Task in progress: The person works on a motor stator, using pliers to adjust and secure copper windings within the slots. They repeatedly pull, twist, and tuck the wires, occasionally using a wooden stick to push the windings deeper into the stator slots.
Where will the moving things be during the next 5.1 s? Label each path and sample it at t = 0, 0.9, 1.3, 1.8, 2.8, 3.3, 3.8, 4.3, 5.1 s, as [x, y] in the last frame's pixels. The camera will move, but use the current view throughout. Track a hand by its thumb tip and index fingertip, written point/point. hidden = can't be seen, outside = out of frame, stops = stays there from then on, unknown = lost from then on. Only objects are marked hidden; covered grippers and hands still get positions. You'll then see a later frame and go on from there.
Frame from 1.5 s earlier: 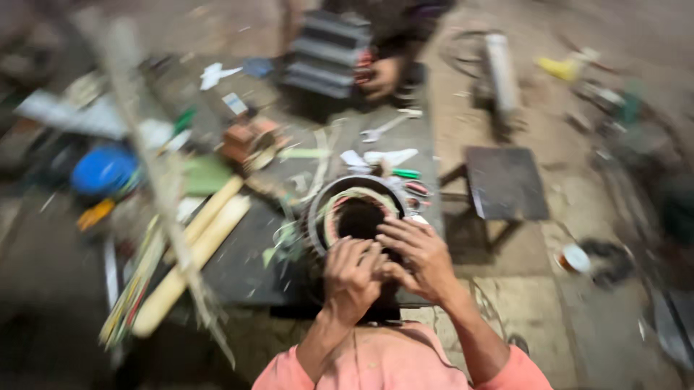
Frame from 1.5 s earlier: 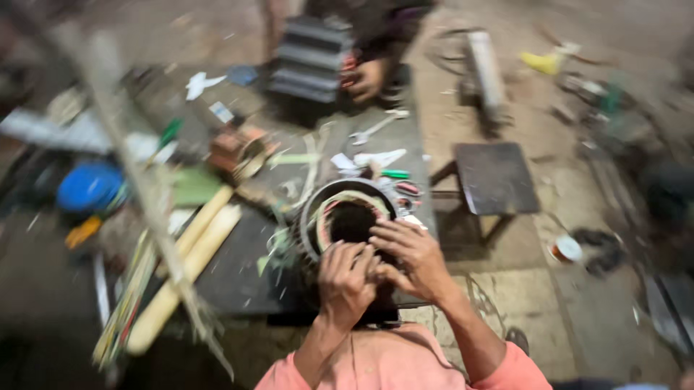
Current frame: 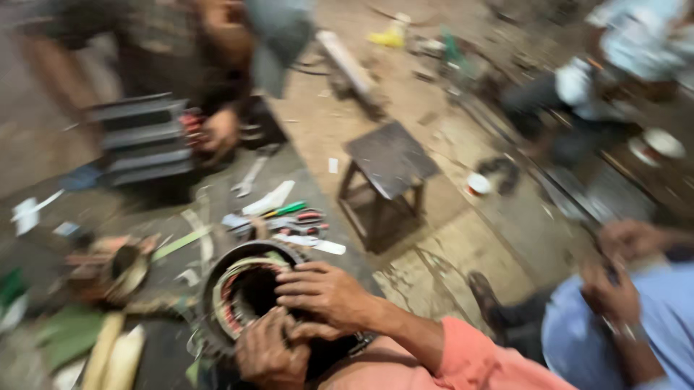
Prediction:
left hand: [289, 318]/[279, 309] [292, 322]/[280, 309] [293, 319]/[283, 311] [293, 324]/[283, 317] [298, 327]/[289, 322] [300, 331]/[289, 325] [300, 332]/[289, 324] [302, 337]/[289, 332] [298, 329]/[277, 315]
right hand: [297, 333]/[283, 302] [297, 333]/[282, 300] [299, 330]/[283, 300] [301, 331]/[288, 305] [308, 320]/[291, 297] [306, 321]/[292, 300] [309, 319]/[295, 303] [307, 316]/[294, 302] [305, 314]/[285, 302]

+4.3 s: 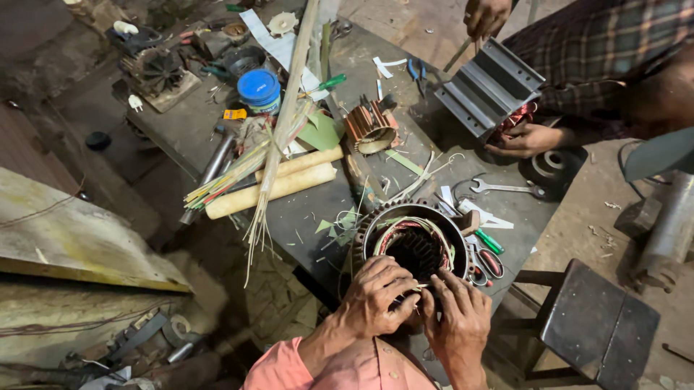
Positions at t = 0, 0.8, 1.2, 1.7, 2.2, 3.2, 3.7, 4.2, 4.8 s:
left hand: [414, 297]/[413, 282] [416, 289]/[420, 265] [414, 290]/[423, 254] [416, 288]/[424, 254] [419, 285]/[426, 253] [416, 285]/[426, 255] [417, 285]/[425, 258] [414, 286]/[423, 264] [420, 281]/[429, 259]
right hand: [428, 292]/[435, 275] [430, 290]/[435, 268] [417, 295]/[435, 259] [416, 295]/[433, 259] [417, 296]/[436, 260] [412, 296]/[437, 259] [410, 296]/[437, 259] [412, 296]/[436, 261] [411, 296]/[443, 262]

